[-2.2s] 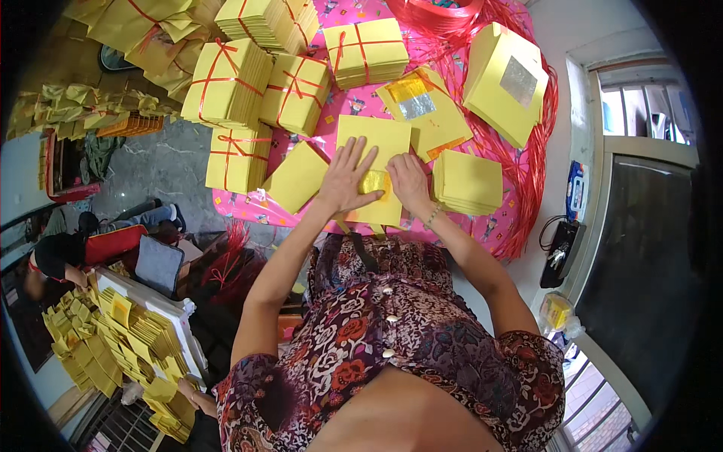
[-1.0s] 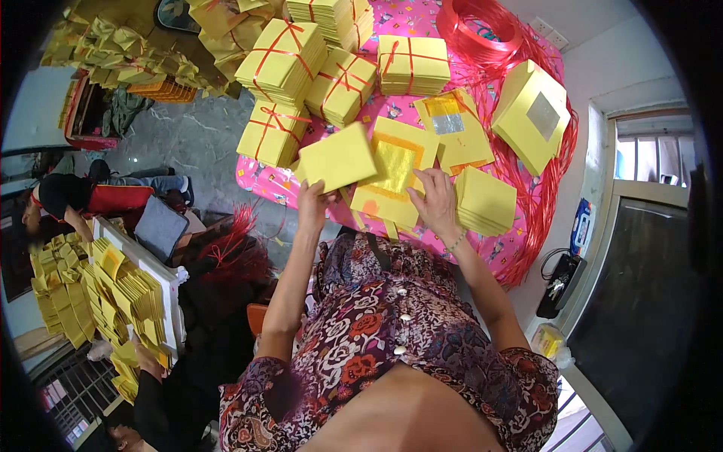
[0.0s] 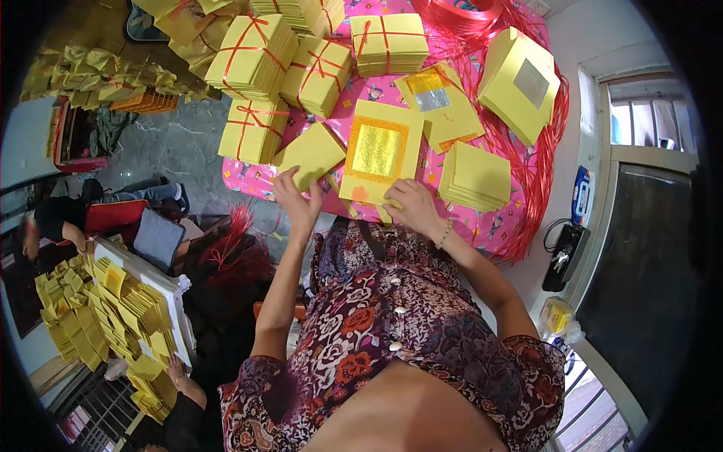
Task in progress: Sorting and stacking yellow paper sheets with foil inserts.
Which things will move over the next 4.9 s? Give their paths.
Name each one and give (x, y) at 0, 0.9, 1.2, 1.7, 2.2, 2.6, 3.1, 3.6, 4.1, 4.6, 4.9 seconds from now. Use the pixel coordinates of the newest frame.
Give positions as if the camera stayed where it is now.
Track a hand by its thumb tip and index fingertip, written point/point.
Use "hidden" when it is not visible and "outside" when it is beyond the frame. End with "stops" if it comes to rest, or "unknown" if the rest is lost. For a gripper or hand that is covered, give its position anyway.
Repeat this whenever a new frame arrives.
left hand: (311, 180)/(299, 170) (349, 185)/(349, 182) (350, 185)/(350, 183) (350, 187)/(352, 185) (349, 203)/(338, 175) (348, 196)/(342, 185) (349, 185)/(345, 183) (348, 179)/(347, 176) (348, 182)/(347, 177) stops
right hand: (388, 208)/(392, 198) (390, 193)/(392, 193) (390, 193)/(393, 193) (389, 193)/(395, 193) (390, 192)/(396, 193) (390, 192)/(396, 193) (391, 190)/(396, 190) (390, 193)/(394, 191) (375, 201)/(383, 186) stops

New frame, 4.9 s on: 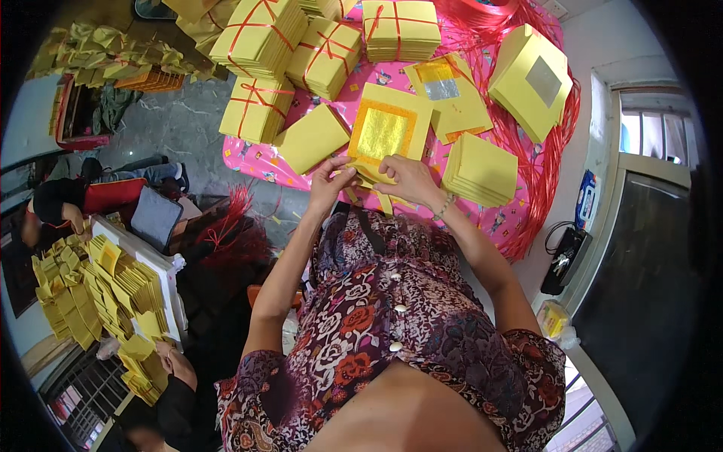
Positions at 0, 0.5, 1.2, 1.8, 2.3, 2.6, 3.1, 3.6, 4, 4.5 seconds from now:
left hand: (352, 170)/(349, 159) (353, 173)/(350, 160) (362, 186)/(356, 160) (361, 179)/(354, 163) (336, 163)/(339, 152) (348, 174)/(343, 153) (359, 155)/(352, 142) (376, 149)/(370, 144) (393, 167)/(376, 149) (371, 155)/(372, 148)
right hand: (378, 188)/(388, 173) (377, 189)/(388, 173) (378, 188)/(388, 173) (375, 187)/(384, 174) (385, 175)/(395, 170) (399, 172)/(406, 170) (399, 171)/(407, 172) (389, 172)/(389, 169) (391, 153)/(388, 160) (392, 154)/(386, 157)

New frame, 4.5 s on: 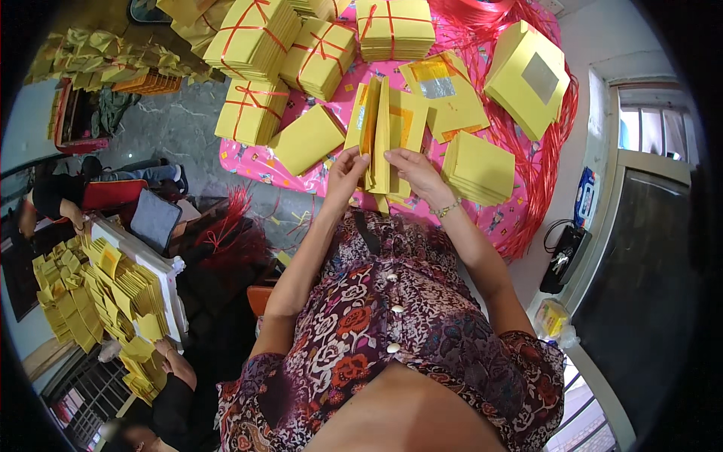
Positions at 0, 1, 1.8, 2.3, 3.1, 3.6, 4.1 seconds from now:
left hand: (366, 156)/(366, 149) (387, 177)/(351, 128) (355, 157)/(341, 122) (389, 154)/(394, 146) (392, 145)/(391, 142) (390, 143)/(391, 142) unknown
right hand: (386, 154)/(381, 157) (382, 153)/(377, 158) (396, 158)/(397, 150) (408, 169)/(412, 155) (403, 168)/(407, 151) (408, 155)/(405, 145) (411, 152)/(407, 145)

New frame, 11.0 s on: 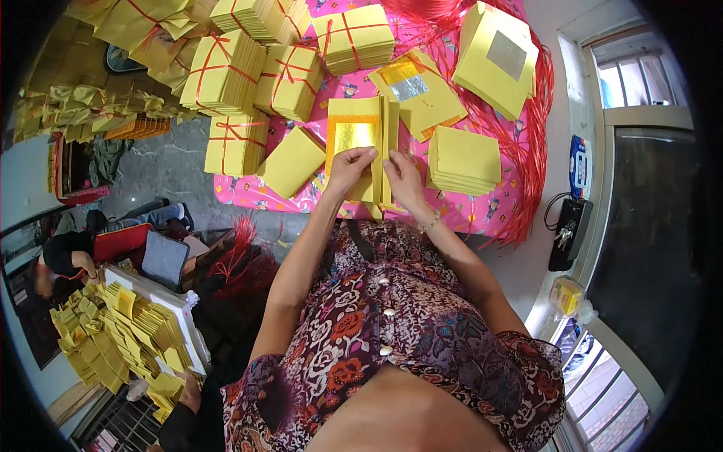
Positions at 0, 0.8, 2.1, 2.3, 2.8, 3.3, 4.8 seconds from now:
right hand: (385, 162)/(387, 152) (389, 162)/(390, 146) (399, 153)/(394, 144) (397, 153)/(389, 144) (388, 157)/(382, 151) stops

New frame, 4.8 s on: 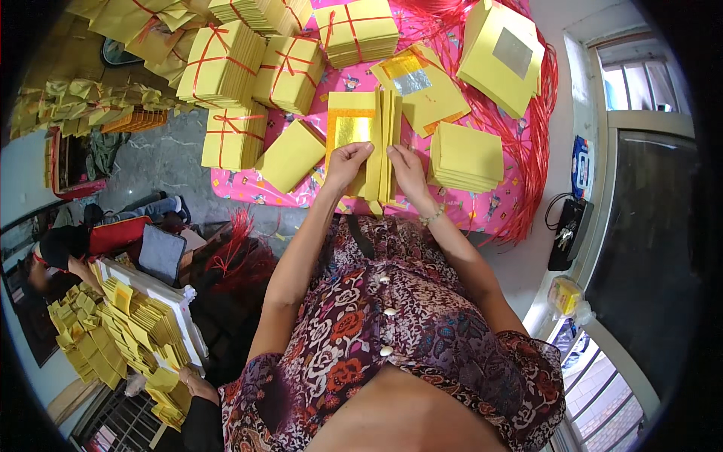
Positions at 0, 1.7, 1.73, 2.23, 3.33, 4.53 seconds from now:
left hand: (369, 145)/(374, 146) (373, 147)/(376, 148) (373, 147)/(376, 148) (374, 147)/(376, 149) (378, 148)/(378, 151) (335, 157)/(340, 149)

